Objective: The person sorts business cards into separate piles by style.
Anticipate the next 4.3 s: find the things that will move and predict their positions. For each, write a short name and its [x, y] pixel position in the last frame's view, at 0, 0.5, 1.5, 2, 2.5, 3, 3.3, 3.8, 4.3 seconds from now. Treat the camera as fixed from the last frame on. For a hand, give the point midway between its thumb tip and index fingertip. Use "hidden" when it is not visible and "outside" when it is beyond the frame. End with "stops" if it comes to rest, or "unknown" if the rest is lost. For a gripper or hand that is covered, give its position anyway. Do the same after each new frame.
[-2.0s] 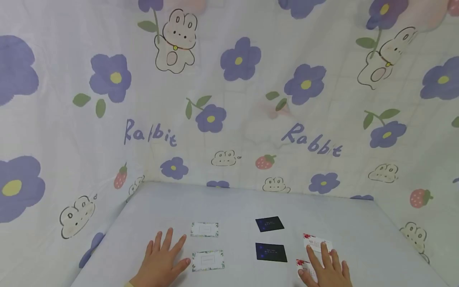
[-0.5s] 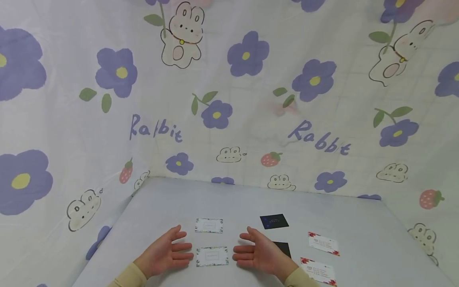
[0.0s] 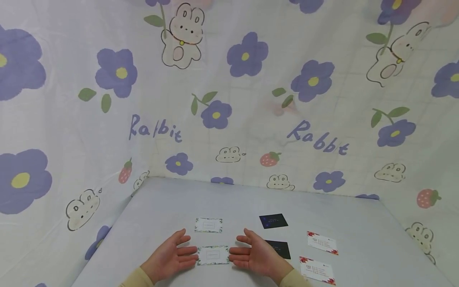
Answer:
white business card with green leaf border: [213, 256] [217, 250] [248, 254] [238, 257] stops
left hand: [195, 225] [198, 222] [230, 224] [222, 226] [222, 228] [221, 227] [213, 218] [189, 199] [193, 197]
right hand: [243, 226] [247, 224] [277, 230] [268, 231] [266, 232] [267, 232] [276, 228] [304, 215] [302, 210]

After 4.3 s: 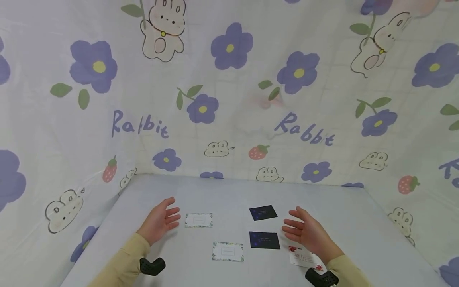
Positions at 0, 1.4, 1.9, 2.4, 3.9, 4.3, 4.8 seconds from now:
white business card with green leaf border: [199, 220] [199, 220] [199, 221] [203, 223] [229, 246] [228, 249] [228, 251]
left hand: [182, 194] [188, 198] [189, 199] [191, 201] [213, 220] unknown
right hand: [290, 202] [227, 199] [225, 199] [229, 200] [256, 220] [254, 222] [254, 225]

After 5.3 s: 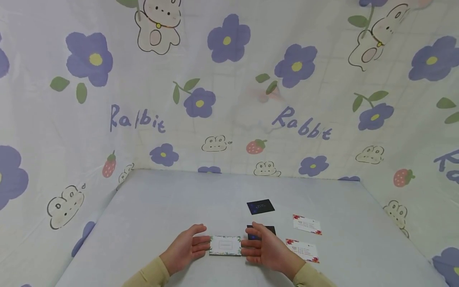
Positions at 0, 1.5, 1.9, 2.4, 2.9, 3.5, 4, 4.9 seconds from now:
left hand: [210, 219] [211, 219] [212, 218] [213, 219] [211, 218] [212, 216] [222, 213] [244, 201]
right hand: [251, 219] [252, 221] [252, 220] [252, 221] [253, 221] [273, 218] [297, 218] [289, 209]

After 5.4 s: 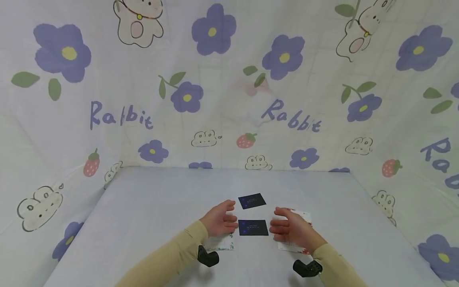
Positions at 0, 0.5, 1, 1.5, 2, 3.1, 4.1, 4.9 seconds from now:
black and blue business card: [253, 227] [254, 228] [254, 229] [253, 240] [252, 243] stops
left hand: [237, 200] [238, 200] [237, 202] [236, 212] [235, 214] [232, 199] [236, 186] [236, 185]
right hand: [275, 204] [273, 204] [276, 206] [275, 215] [274, 219] [278, 205] [270, 185] [271, 185]

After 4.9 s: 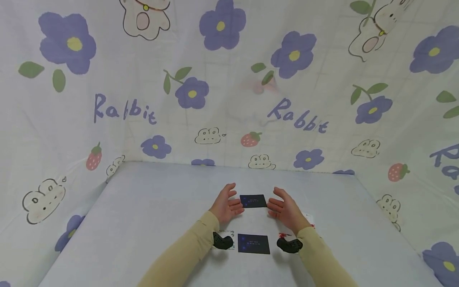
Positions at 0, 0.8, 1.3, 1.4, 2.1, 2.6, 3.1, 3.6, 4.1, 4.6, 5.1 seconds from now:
black and blue business card: [253, 201] [253, 202] [255, 208] [256, 209] [259, 226] [258, 237] [255, 246] [255, 252] [257, 256] [253, 260] [253, 260]
left hand: [239, 184] [239, 185] [241, 187] [241, 187] [239, 199] [238, 207] [238, 215] stops
right hand: [274, 185] [275, 186] [276, 192] [276, 193] [281, 204] [280, 211] [278, 217] stops

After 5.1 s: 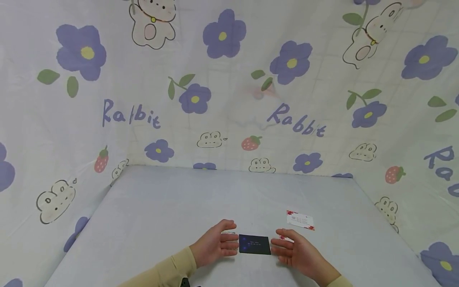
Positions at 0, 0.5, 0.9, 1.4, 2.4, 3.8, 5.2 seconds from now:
left hand: [237, 217] [242, 215] [257, 207] [274, 212] [280, 218] [283, 220] [283, 219]
right hand: [277, 221] [280, 220] [295, 215] [320, 221] [317, 226] [318, 223] [315, 221]

